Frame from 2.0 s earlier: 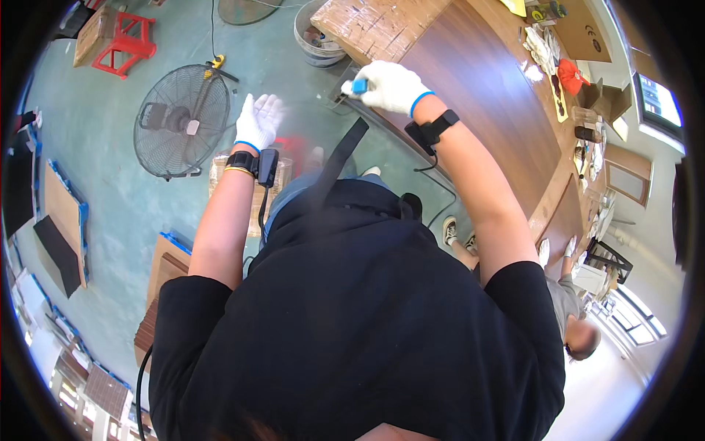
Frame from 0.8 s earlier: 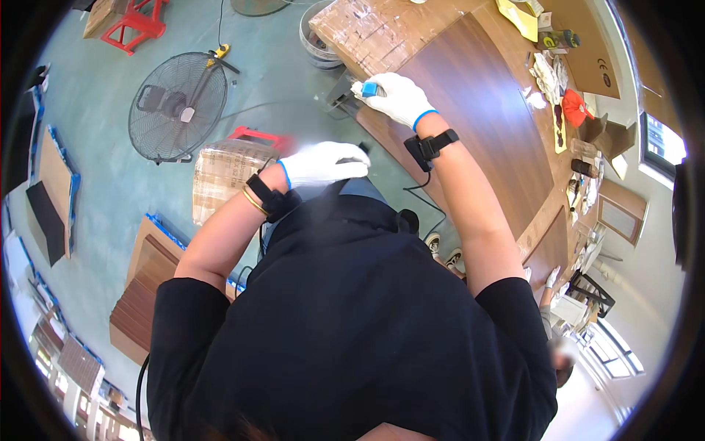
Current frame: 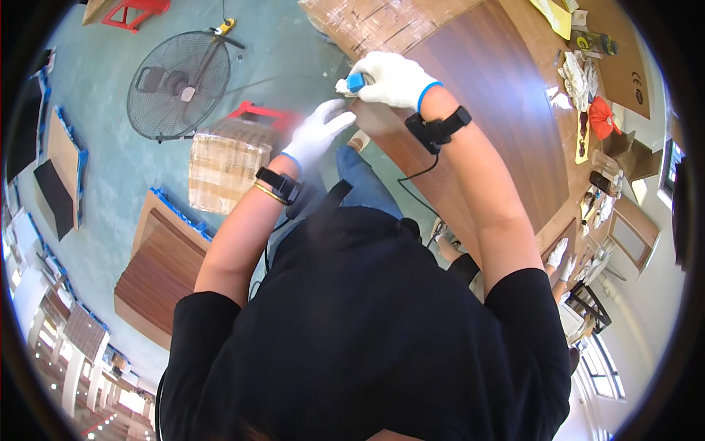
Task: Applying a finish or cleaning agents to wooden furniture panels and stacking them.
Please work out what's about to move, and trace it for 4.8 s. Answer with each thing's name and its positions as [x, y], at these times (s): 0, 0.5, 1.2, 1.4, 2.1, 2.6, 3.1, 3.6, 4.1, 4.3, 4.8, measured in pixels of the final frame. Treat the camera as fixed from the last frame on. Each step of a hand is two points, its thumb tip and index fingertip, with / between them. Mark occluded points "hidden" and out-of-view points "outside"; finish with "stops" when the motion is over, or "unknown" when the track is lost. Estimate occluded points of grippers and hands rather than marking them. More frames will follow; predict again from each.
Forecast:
blue-handled stain applicator wrapped in white cloth: [351, 84] [421, 25] [434, 26] [432, 24] outside outside outside [432, 29] [429, 37] [426, 26] [423, 28]
left hand: [350, 116]/[343, 105] [338, 98]/[329, 91] outside outside outside outside outside outside outside outside outside
right hand: [360, 91]/[358, 81] [417, 34]/[421, 28] [434, 33]/[434, 25] [433, 32]/[435, 22] outside outside outside [435, 35]/[434, 26] [431, 43]/[433, 34] [427, 34]/[429, 22] [426, 35]/[431, 27]

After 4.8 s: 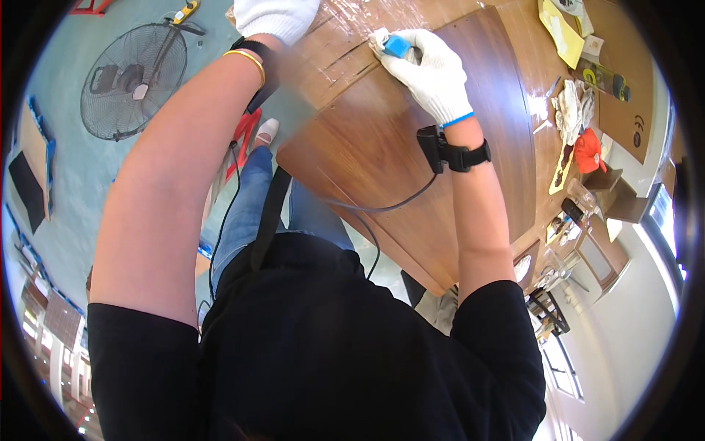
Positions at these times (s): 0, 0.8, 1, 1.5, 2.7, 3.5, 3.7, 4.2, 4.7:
blue-handled stain applicator wrapped in white cloth: [389, 44] [498, 212] [498, 221] [539, 199] [554, 168] [553, 180] [557, 182] [545, 143] [387, 66]
right hand: [389, 56]/[400, 43] [497, 215]/[499, 205] [496, 227]/[500, 219] [539, 198]/[538, 195] [556, 165]/[551, 172] [552, 179]/[552, 183] [564, 185]/[562, 181] [549, 153]/[542, 164] [384, 79]/[391, 61]

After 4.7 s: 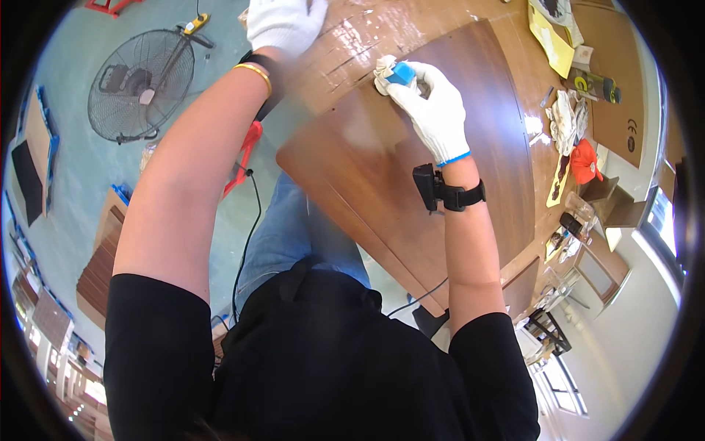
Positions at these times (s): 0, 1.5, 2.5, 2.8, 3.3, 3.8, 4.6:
blue-handled stain applicator wrapped in white cloth: [394, 74] [420, 46] [422, 50] [405, 55] [410, 51] [403, 54] [501, 10]
right hand: [392, 86]/[398, 71] [407, 49]/[428, 49] [417, 56]/[433, 49] [400, 68]/[412, 56] [402, 61]/[418, 52] [402, 66]/[409, 53] [492, 8]/[504, 13]

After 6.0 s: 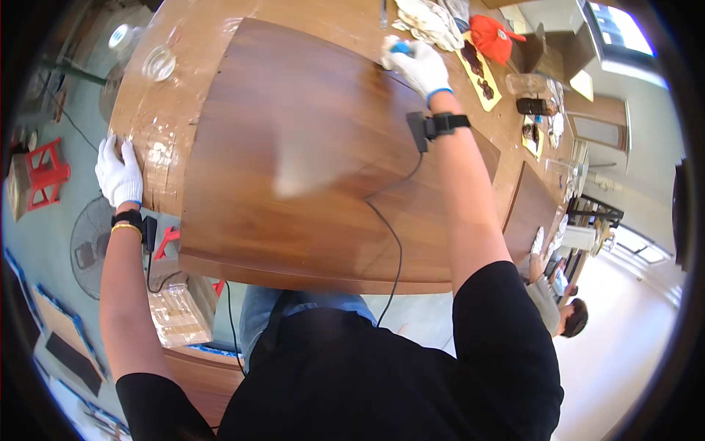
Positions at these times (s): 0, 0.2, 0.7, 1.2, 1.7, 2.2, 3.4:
blue-handled stain applicator wrapped in white cloth: [394, 50] [427, 73] [503, 144] [498, 152] [498, 149] [473, 215] [472, 225]
left hand: [123, 144]/[110, 137] [117, 145]/[105, 140] [104, 145]/[94, 139] [102, 152]/[92, 141] [127, 187]/[121, 175] [137, 192]/[131, 186] [151, 185]/[137, 188]
right hand: [394, 62]/[403, 63] [422, 77]/[424, 86] [500, 137]/[503, 147] [497, 153]/[494, 160] [498, 151]/[495, 153] [473, 216]/[473, 213] [469, 228]/[469, 228]

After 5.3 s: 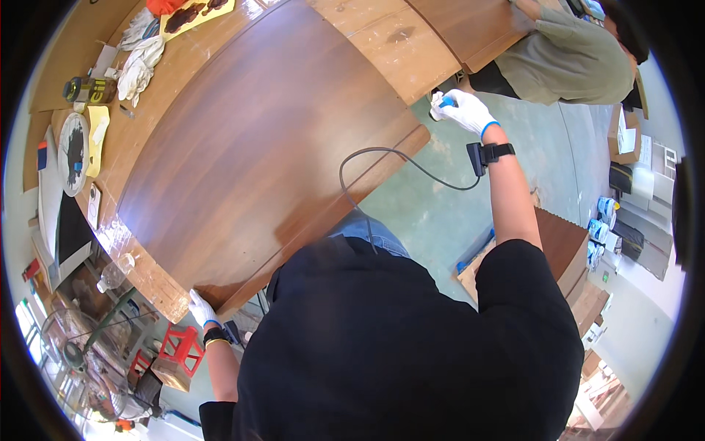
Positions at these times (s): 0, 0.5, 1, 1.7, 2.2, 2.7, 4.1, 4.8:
blue-handled stain applicator wrapped in white cloth: [441, 105] [431, 105] [397, 130] [290, 224] [222, 285] [226, 277] [379, 179] [398, 113]
left hand: [188, 289]/[195, 294] [188, 289]/[195, 295] [191, 286]/[196, 295] [196, 285]/[200, 284] [192, 285]/[205, 271] [209, 282]/[213, 271] [273, 226]/[242, 217] [343, 149]/[318, 127]
right hand: [438, 108]/[445, 105] [429, 109]/[436, 108] [389, 134]/[405, 131] [291, 236]/[296, 217] [225, 293]/[226, 279] [230, 290]/[235, 277] [381, 187]/[375, 178] [405, 119]/[394, 116]

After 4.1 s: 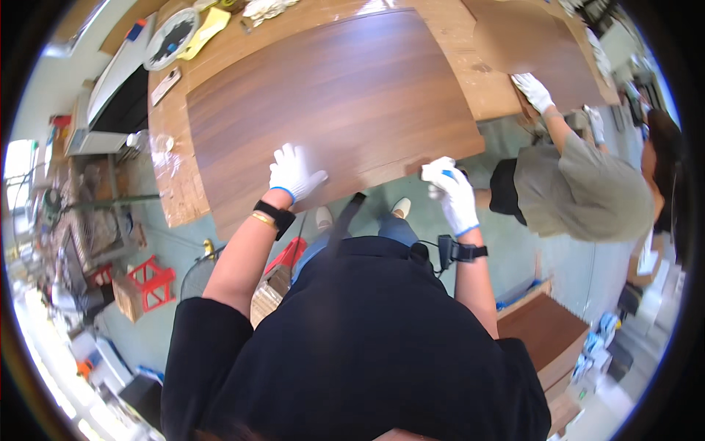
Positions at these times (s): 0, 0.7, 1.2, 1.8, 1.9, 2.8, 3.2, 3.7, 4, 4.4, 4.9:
blue-handled stain applicator wrapped in white cloth: [439, 170] [473, 123] [481, 125] [482, 141] [480, 141] [475, 150] [471, 152] [474, 139] [470, 133] stops
left hand: [324, 176]/[301, 155] [416, 139]/[404, 114] [441, 82]/[426, 53] [436, 57]/[422, 40] [438, 57]/[427, 41] [444, 52]/[440, 43] stops
right hand: [439, 176]/[436, 169] [477, 129]/[469, 125] [485, 129]/[476, 123] [489, 145]/[477, 138] [488, 145]/[478, 139] [480, 154]/[471, 149] [478, 126]/[483, 114] [477, 140]/[473, 141] [470, 137]/[469, 140] stops

